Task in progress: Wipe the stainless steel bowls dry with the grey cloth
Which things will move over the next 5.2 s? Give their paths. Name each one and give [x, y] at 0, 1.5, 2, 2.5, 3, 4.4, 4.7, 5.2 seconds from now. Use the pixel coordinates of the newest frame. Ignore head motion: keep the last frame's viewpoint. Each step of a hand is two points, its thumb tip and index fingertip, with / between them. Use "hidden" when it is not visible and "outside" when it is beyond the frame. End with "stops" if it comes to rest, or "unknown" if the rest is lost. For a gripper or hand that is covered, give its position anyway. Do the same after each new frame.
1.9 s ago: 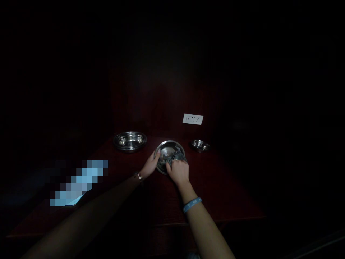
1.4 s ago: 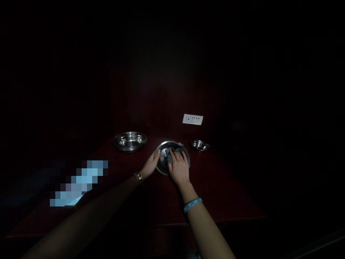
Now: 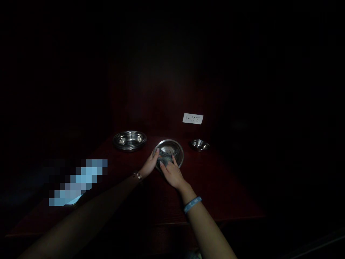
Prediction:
shallow stainless steel bowl: [168, 156] [163, 150] [164, 148] [164, 150] [166, 152] [173, 154] stops
grey cloth: [168, 160] [188, 153] [185, 152] [182, 151] [177, 151] [182, 160] [184, 157] [185, 157]
left hand: [158, 148]/[162, 148] [151, 145]/[154, 142] [150, 145]/[152, 142] [152, 145]/[155, 144] [156, 146]/[158, 144] [167, 160]/[170, 157] [165, 159]/[168, 153] [164, 157]/[167, 153]
right hand: [161, 162]/[157, 159] [198, 152]/[192, 147] unknown

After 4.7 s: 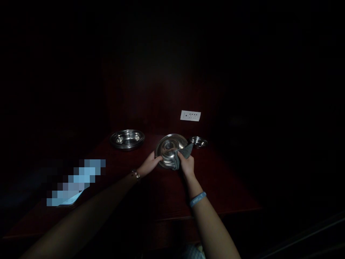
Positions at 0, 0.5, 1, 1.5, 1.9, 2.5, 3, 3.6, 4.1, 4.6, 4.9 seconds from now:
left hand: [164, 156]/[167, 150] [163, 155]/[165, 150] [172, 164]/[174, 155] [164, 158]/[167, 154] [160, 153]/[163, 150] [170, 161]/[169, 150] [165, 160]/[169, 155] [163, 152]/[162, 144] [172, 167]/[173, 156] [164, 154]/[164, 148] [166, 155]/[166, 150]

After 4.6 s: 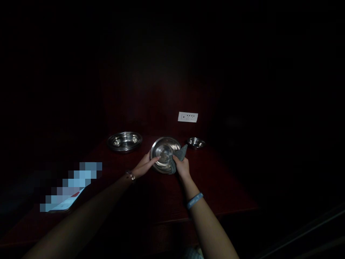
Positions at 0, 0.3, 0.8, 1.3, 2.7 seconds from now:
left hand: [161, 156]/[161, 149] [163, 157]/[164, 152] [168, 170]/[170, 158] [163, 159]/[162, 150] [155, 149]/[161, 153]
right hand: [173, 155]/[173, 155] [174, 154]/[174, 155] [175, 153]/[175, 153] [177, 151]/[176, 152] [169, 153]/[180, 144]

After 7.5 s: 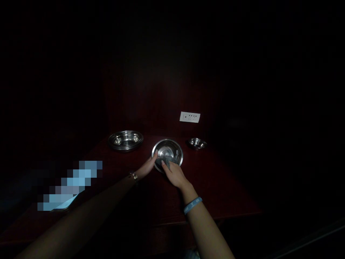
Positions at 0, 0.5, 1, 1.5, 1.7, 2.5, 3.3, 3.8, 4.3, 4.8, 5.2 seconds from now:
shallow stainless steel bowl: [167, 155] [168, 155] [167, 155] [167, 157] [167, 157] [166, 156] [166, 155] [165, 149] [169, 145] stops
grey cloth: [165, 163] [167, 161] [169, 154] [185, 152] [187, 152] [181, 153] [178, 155] [174, 158] [177, 157] [175, 159] [174, 158]
left hand: [157, 149]/[163, 153] [158, 150]/[164, 152] [157, 149]/[163, 150] [157, 149]/[160, 149] [157, 149]/[160, 149] [156, 148]/[159, 148] [155, 147]/[157, 145] [154, 147]/[158, 146] [164, 155]/[159, 147] [167, 158]/[165, 167] [164, 156]/[161, 163]
right hand: [161, 161]/[158, 165] [163, 159]/[161, 168] [171, 154]/[168, 154] [195, 150]/[194, 143] [198, 151]/[197, 144] [179, 150]/[180, 141] [176, 151]/[177, 150] [173, 153]/[172, 164] [176, 151]/[173, 160] [171, 153]/[169, 161] [172, 152]/[170, 159]

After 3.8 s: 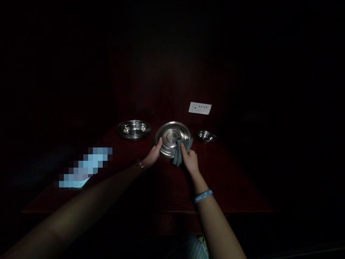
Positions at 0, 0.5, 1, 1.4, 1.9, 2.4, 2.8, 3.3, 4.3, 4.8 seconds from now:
grey cloth: [182, 150] [185, 149] [183, 150] [182, 150] [187, 147] [188, 147] [189, 146] [183, 149] stops
left hand: [161, 137]/[166, 137] [172, 146]/[167, 137] [175, 149]/[172, 157] [172, 147]/[168, 153] [165, 141]/[165, 143] [162, 140]/[161, 145] [164, 138]/[162, 141] [170, 146]/[169, 137] [174, 148]/[174, 143] [165, 147]/[166, 141]
right hand: [181, 144]/[179, 155] [184, 142]/[181, 152] [179, 144]/[176, 152] [180, 143]/[178, 151] [183, 141]/[181, 148] [186, 140]/[184, 148] [187, 140]/[185, 148] [182, 141]/[178, 147] [182, 142]/[180, 150] [183, 142]/[181, 151]

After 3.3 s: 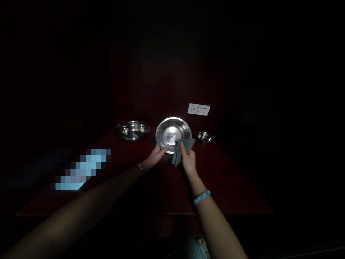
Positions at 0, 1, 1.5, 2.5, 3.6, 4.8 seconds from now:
shallow stainless steel bowl: [174, 135] [172, 139] [173, 139] [170, 137] [170, 140] [172, 149]
grey cloth: [182, 150] [183, 150] [184, 150] [176, 152] [182, 149] [192, 142]
left hand: [168, 147]/[167, 138] [172, 149]/[173, 144] [164, 148]/[165, 142] [162, 141]/[161, 133] [163, 142]/[162, 135] [165, 145]/[166, 139]
right hand: [181, 142]/[177, 148] [181, 143]/[178, 151] [182, 143]/[180, 152] [174, 146]/[173, 156] [182, 143]/[179, 155] [183, 146]/[186, 136]

